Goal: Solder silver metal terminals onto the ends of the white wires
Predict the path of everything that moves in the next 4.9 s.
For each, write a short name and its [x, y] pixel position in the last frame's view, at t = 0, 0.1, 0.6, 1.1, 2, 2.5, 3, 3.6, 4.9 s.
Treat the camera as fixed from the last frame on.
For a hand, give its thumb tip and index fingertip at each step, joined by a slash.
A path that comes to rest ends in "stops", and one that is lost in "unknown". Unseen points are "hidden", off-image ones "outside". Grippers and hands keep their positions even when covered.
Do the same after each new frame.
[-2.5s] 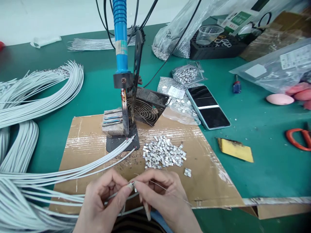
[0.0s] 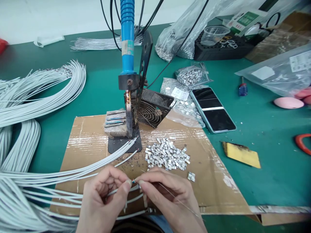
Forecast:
thin solder wire: [173, 195] [174, 195] [173, 198] [172, 197] [174, 196] [176, 195] [175, 196] [175, 196] [160, 179]
white wire: [112, 192] [112, 192] [113, 191] [113, 190] [115, 195] [115, 192] [115, 190] [116, 190] [113, 166]
silver metal terminal: [138, 184] [140, 184] [136, 184] [138, 183] [137, 185] [139, 183] [138, 183] [138, 184] [131, 156]
left hand: [136, 182]/[128, 188] [136, 182]/[128, 188] [138, 181]/[128, 188] [135, 180]/[127, 188] [140, 183]/[130, 191] [138, 184]/[132, 190] [136, 182]/[130, 192] [137, 182]/[132, 192] [127, 157]/[125, 163]
right hand: [138, 181]/[134, 180] [139, 179]/[135, 178] [137, 181]/[133, 179] [139, 179]/[134, 176] [146, 189]/[138, 187] [141, 177]/[138, 181] [138, 179]/[133, 176] [138, 180]/[133, 176] [148, 162]/[150, 172]

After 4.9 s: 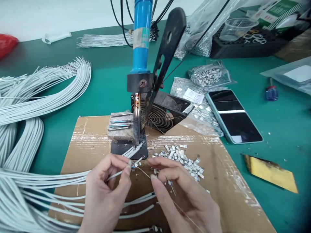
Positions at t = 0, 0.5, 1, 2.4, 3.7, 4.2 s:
thin solder wire: [170, 199] [164, 190] [165, 186] [167, 181] stops
white wire: [115, 175] [115, 169] [116, 164] [115, 159] stops
silver metal terminal: [136, 165] [136, 158] [136, 152] [136, 149] stops
left hand: [131, 167]/[128, 173] [131, 161]/[130, 166] [129, 156]/[129, 161] [130, 148]/[130, 154] stops
right hand: [155, 175]/[157, 189] [150, 167]/[150, 180] [149, 163]/[150, 174] [150, 159]/[152, 171] [150, 157]/[151, 170] [149, 157]/[149, 168]

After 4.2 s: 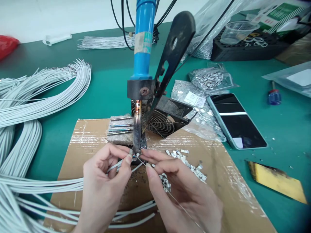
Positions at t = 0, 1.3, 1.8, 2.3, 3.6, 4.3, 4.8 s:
thin solder wire: [170, 194] [173, 195] [174, 196] [174, 196] [180, 207] [210, 210] outside
white wire: [114, 166] [114, 167] [114, 167] [113, 168] [115, 173] [115, 207] [115, 204]
silver metal terminal: [137, 155] [138, 156] [138, 156] [138, 156] [138, 162] [142, 196] [142, 190]
left hand: [129, 155]/[129, 162] [130, 156]/[130, 163] [133, 156]/[132, 162] [131, 158]/[131, 164] [133, 165]/[130, 171] [140, 197]/[132, 204] [137, 192]/[132, 199]
right hand: [150, 165]/[150, 178] [148, 165]/[149, 175] [147, 165]/[148, 174] [147, 165]/[148, 174] [181, 164]/[175, 167] [234, 204]/[185, 190] [191, 194]/[182, 198]

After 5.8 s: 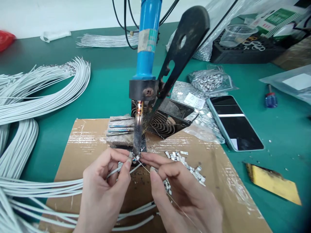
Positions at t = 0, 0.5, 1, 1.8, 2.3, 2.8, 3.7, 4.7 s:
thin solder wire: [170, 197] [171, 198] [172, 199] [181, 202] [232, 223] outside outside outside
white wire: [114, 172] [113, 171] [114, 171] [115, 177] [112, 220] hidden hidden hidden
white wire: hidden hidden hidden hidden hidden hidden [123, 214] [119, 220]
silver metal terminal: hidden hidden hidden hidden hidden hidden [156, 200] [148, 214]
bunch of white wires with terminals: [62, 217] [62, 217] [62, 217] [62, 217] [61, 223] outside hidden hidden
left hand: [127, 158]/[130, 166] [129, 160]/[131, 167] [130, 160]/[131, 166] [131, 165]/[132, 172] [125, 211]/[130, 220] [97, 215]/[92, 196] [139, 208]/[141, 219] [139, 210]/[142, 226]
right hand: [153, 169]/[155, 185] [154, 170]/[156, 186] [154, 171]/[157, 188] [162, 168]/[164, 181] [236, 200]/[191, 197] [172, 203]/[170, 204] [158, 201]/[155, 207] [147, 211]/[140, 208]

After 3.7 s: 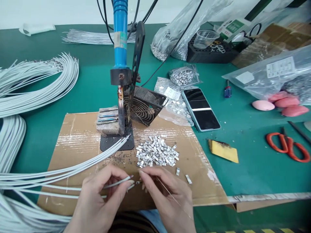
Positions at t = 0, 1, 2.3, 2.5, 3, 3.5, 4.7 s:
thin solder wire: [170, 194] [159, 185] [165, 189] [173, 177] [158, 192] [157, 188] [164, 194]
white wire: [114, 184] [111, 188] [126, 185] [126, 184] [122, 185] [120, 185] [126, 188]
silver metal terminal: [140, 170] [133, 178] [135, 182] [150, 175] [130, 184] [130, 185] [133, 187]
left hand: [127, 178]/[128, 186] [127, 178]/[129, 190] [126, 183]/[131, 194] [125, 180]/[127, 199] [127, 178]/[126, 199] [126, 180]/[124, 197] [129, 187]/[132, 199]
right hand: [142, 171]/[139, 175] [133, 176]/[126, 174] [136, 179]/[128, 185] [147, 170]/[144, 171] [132, 182]/[122, 183] [129, 179]/[124, 179] [134, 186]/[128, 194]

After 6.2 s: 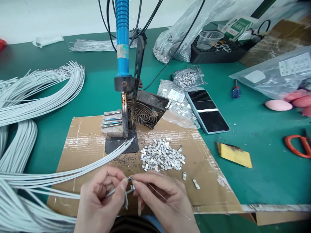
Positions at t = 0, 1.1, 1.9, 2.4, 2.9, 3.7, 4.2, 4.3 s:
thin solder wire: [160, 195] [163, 195] [164, 194] [173, 194] [166, 188] [165, 185] [156, 169] [153, 169]
white wire: [110, 192] [111, 193] [110, 193] [110, 193] [113, 191] [114, 186] [113, 174] [112, 170]
silver metal terminal: [133, 187] [136, 185] [136, 185] [144, 176] [136, 180] [136, 178] [134, 164] [132, 160]
left hand: [135, 179]/[125, 184] [137, 179]/[126, 188] [136, 178]/[125, 187] [135, 180]/[125, 186] [138, 183]/[129, 187] [135, 178]/[129, 184] [132, 164]/[127, 170] [131, 161]/[126, 168]
right hand: [131, 181]/[126, 180] [137, 179]/[131, 177] [137, 179]/[131, 178] [145, 173]/[142, 172] [137, 175]/[133, 173] [137, 173]/[132, 171] [159, 160]/[152, 167] [157, 160]/[157, 178]

